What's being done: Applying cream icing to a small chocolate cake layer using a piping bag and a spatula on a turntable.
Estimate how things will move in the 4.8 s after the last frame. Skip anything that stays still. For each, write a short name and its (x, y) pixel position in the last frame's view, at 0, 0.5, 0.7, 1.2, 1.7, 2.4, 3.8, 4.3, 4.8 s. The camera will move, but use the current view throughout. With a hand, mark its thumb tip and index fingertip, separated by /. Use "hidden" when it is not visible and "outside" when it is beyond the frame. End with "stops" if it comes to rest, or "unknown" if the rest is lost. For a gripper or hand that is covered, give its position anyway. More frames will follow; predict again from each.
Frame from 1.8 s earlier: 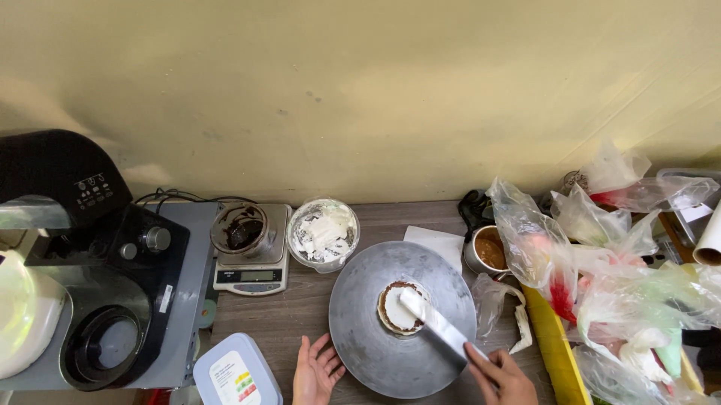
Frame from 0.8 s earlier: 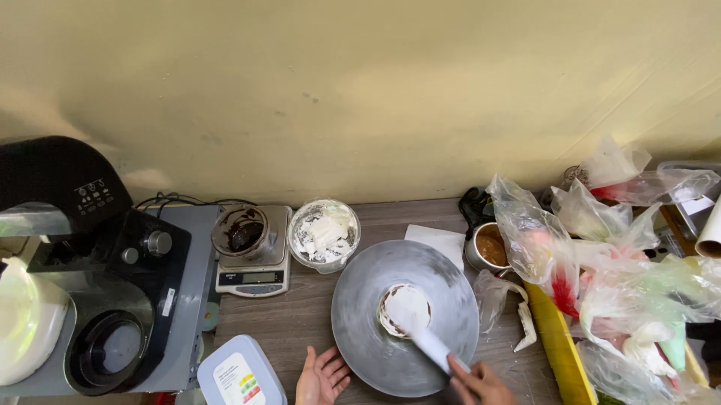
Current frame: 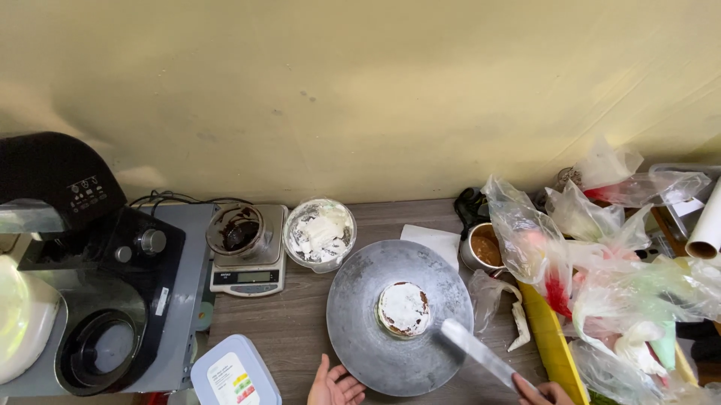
icing spatula with dark wooden handle: (496, 364) (479, 311) (535, 297) (399, 263) (396, 289) (404, 305) (418, 318) (495, 319) (426, 350)
small chocolate cake with white cream: (403, 309) (404, 305) (406, 304) (394, 314) (424, 302) (398, 297) (393, 307) (397, 311) (392, 318)
left hand: (323, 353)/(353, 365) (316, 342)/(338, 344) (327, 350)/(351, 358) (322, 350)/(353, 347) (325, 348)/(360, 354) (308, 366)/(333, 352) (289, 363)/(323, 347) (312, 357)/(347, 354) (316, 368)/(349, 366)
right hand: (518, 394)/(514, 375) (498, 335)/(493, 321) (478, 297)/(476, 282) (392, 293)/(397, 283) (389, 323)/(387, 305) (389, 342)/(389, 328) (407, 358)/(411, 348) (474, 349)/(474, 342) (439, 379)/(440, 352)

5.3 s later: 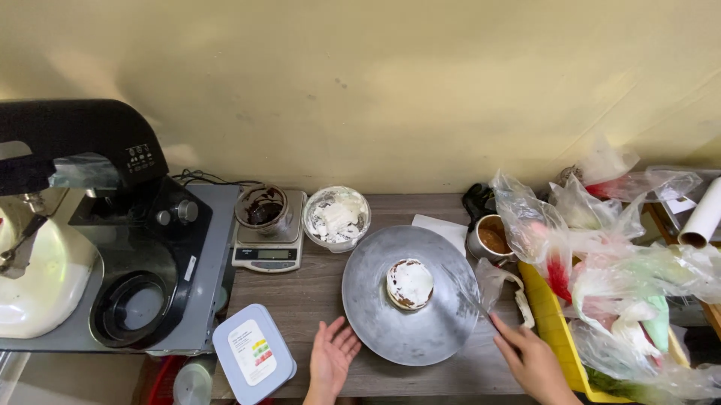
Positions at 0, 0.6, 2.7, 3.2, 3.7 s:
icing spatula with dark wooden handle: (482, 312) (451, 314) (314, 342) stops
clear piping bag with white cream: (500, 287) (500, 287) (458, 350) (440, 371) (424, 390)
left hand: (319, 323)/(344, 318) (337, 326)/(359, 324) (445, 369)/(454, 362) unknown
right hand: (494, 346)/(492, 317) (461, 343)/(459, 318) (468, 373)/(467, 359) (456, 370)/(475, 345) (495, 397)/(487, 379)

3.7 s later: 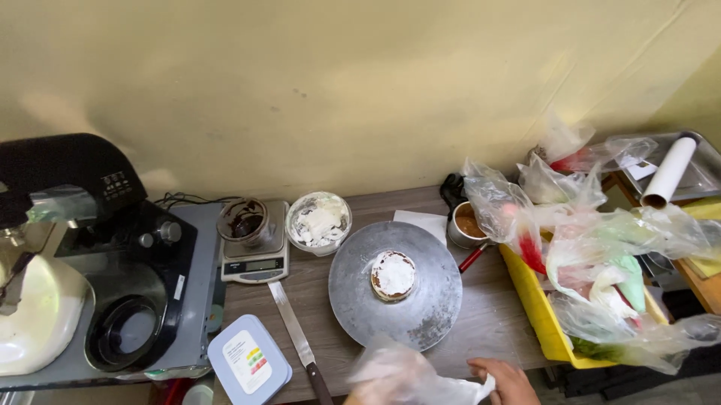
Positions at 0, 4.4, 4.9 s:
icing spatula with dark wooden handle: (301, 343) (399, 288) (416, 241)
right hand: (481, 374)/(472, 359) (430, 324)/(416, 322) (446, 280)/(442, 258)

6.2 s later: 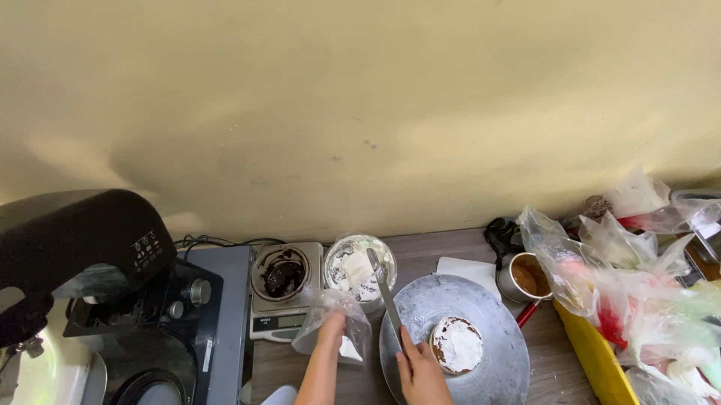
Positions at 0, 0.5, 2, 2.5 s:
icing spatula with dark wooden handle: (394, 315) (436, 357) outside outside
clear piping bag with white cream: (335, 324) (289, 373) hidden outside
clear plastic tub of white cream: (359, 271) (354, 331) hidden outside
left hand: (346, 300)/(351, 307) (308, 349)/(307, 350) unknown
right hand: (400, 357)/(404, 329) (451, 396)/(447, 362) outside outside

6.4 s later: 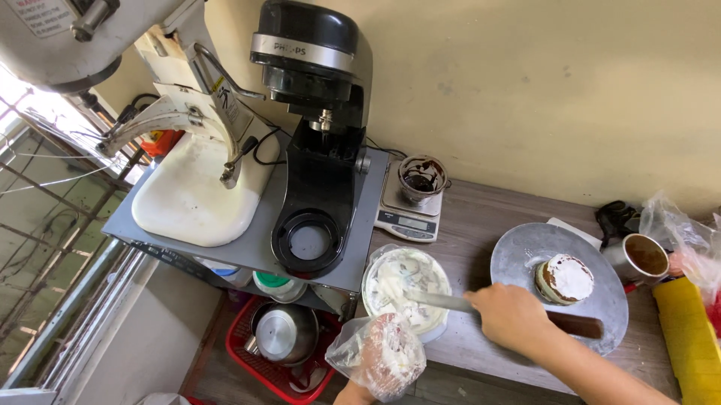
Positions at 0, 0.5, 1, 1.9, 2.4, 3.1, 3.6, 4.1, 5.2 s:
icing spatula with dark wooden handle: (479, 307) (477, 310) (481, 321) (509, 315) (494, 312) (514, 334) (506, 323) (498, 331) (492, 359)
right hand: (492, 313)/(469, 297) (486, 306)/(472, 303) (481, 328)/(466, 300) (497, 323)/(473, 295) (499, 317)/(483, 302) (518, 340)/(512, 331) (522, 338)/(494, 309) (512, 341)/(480, 317) (513, 379)/(492, 350)

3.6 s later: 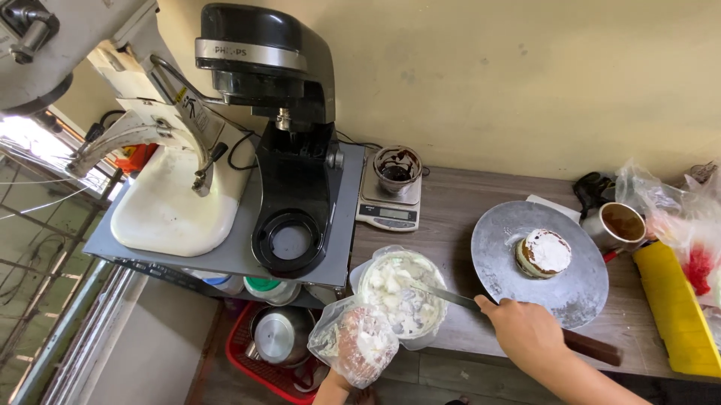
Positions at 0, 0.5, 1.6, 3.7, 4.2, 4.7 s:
icing spatula with dark wooden handle: (490, 308) (484, 317) (480, 344) (471, 324) (459, 324) (433, 370)
clear plastic tub of white cream: (401, 295) (403, 293) hidden hidden hidden (401, 271)
left hand: (353, 342)/(376, 335) (352, 320)/(373, 312) unknown
right hand: (507, 322)/(478, 295) (498, 326)/(465, 305) (502, 362)/(480, 336) (478, 325)/(469, 313) (468, 326)/(457, 324) (465, 390)/(440, 371)

